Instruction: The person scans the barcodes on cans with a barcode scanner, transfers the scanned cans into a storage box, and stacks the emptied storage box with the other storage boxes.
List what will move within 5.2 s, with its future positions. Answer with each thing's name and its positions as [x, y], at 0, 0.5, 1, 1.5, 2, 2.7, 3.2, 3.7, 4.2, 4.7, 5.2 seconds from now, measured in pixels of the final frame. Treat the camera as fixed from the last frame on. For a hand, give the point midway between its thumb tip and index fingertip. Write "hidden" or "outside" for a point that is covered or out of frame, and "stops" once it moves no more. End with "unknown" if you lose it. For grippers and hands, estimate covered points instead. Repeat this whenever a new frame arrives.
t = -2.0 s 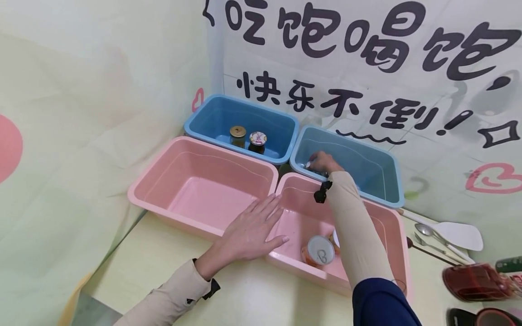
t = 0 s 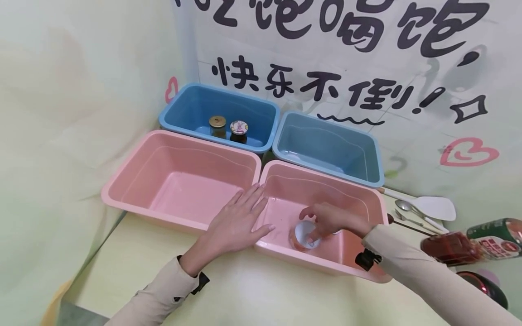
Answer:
yellow-labelled pull-tab can: [305, 235] [303, 235] [304, 235] [299, 229] [298, 222] [307, 214] [345, 201] [403, 215] [441, 242] [452, 260] [450, 263]
right hand: [304, 233] [296, 237] [295, 236] [290, 230] [292, 218] [303, 213] [345, 201] [407, 218] [444, 245] [451, 262] [450, 264]

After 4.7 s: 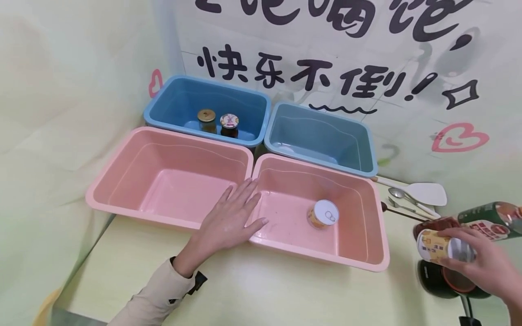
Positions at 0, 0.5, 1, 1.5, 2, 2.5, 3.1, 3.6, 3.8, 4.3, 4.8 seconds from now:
yellow-labelled pull-tab can: [445, 248] [443, 251] [440, 251] [438, 255] [439, 246] [415, 175] [330, 143] [317, 149] [312, 149] [313, 153] [306, 154]
right hand: [444, 250] [443, 252] [445, 250] [444, 252] [445, 243] [412, 172] [329, 139] [313, 148] [309, 149] [311, 153] [304, 155]

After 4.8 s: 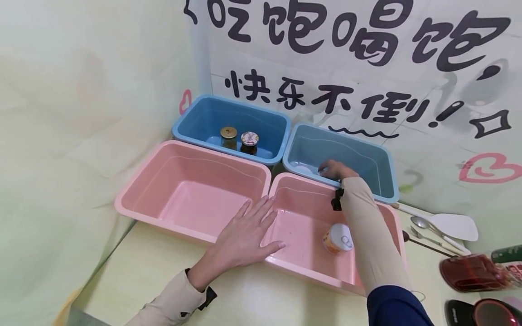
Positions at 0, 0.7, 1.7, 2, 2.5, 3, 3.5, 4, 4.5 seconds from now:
yellow-labelled pull-tab can: [338, 238] [338, 238] [338, 238] [338, 238] [336, 240] [335, 238] [327, 235] [322, 230] [330, 227]
right hand: [322, 174] [324, 173] [349, 219] [334, 243] [332, 243] [330, 242] [322, 234] [320, 233] [325, 229]

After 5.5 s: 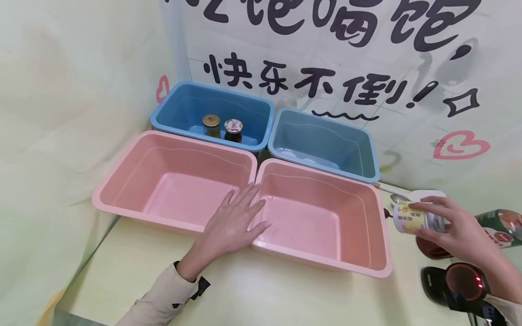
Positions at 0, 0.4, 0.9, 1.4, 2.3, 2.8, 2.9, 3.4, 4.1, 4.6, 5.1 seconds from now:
yellow-labelled pull-tab can: [418, 218] [436, 234] [447, 243] [449, 258] [459, 231] [405, 161] [385, 154] [339, 158] [336, 165] [331, 167] [331, 170]
right hand: [415, 222] [431, 234] [443, 244] [448, 259] [462, 228] [405, 157] [384, 151] [337, 156] [334, 166] [328, 168] [335, 162]

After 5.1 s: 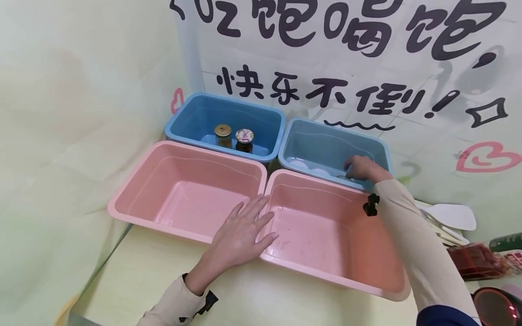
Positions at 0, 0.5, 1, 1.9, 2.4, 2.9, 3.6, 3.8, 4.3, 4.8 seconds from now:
pink plastic storage box: [334, 233] [334, 233] [334, 233] [334, 233] [334, 233] [334, 233] [337, 238] [341, 241] [343, 243] [345, 248]
right hand: [348, 172] [350, 163] [350, 177] [324, 166] [357, 177] [404, 231] [404, 246] [409, 248] [412, 251] [414, 254]

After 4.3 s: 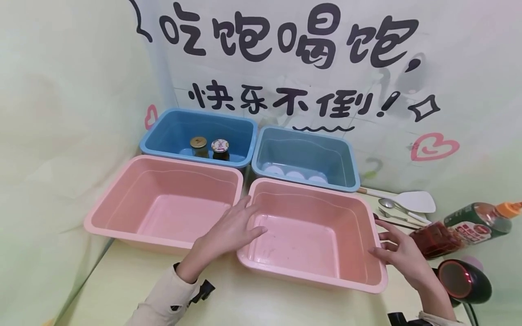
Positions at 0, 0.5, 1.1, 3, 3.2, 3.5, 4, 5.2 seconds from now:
pink plastic storage box: [312, 235] [314, 238] [325, 250] [151, 175] [151, 179] [162, 187] [167, 197] hidden
left hand: [264, 218] [266, 216] [250, 216] unknown
right hand: [373, 236] [375, 238] [410, 244] [257, 183] [251, 187] [243, 194] [237, 197] unknown

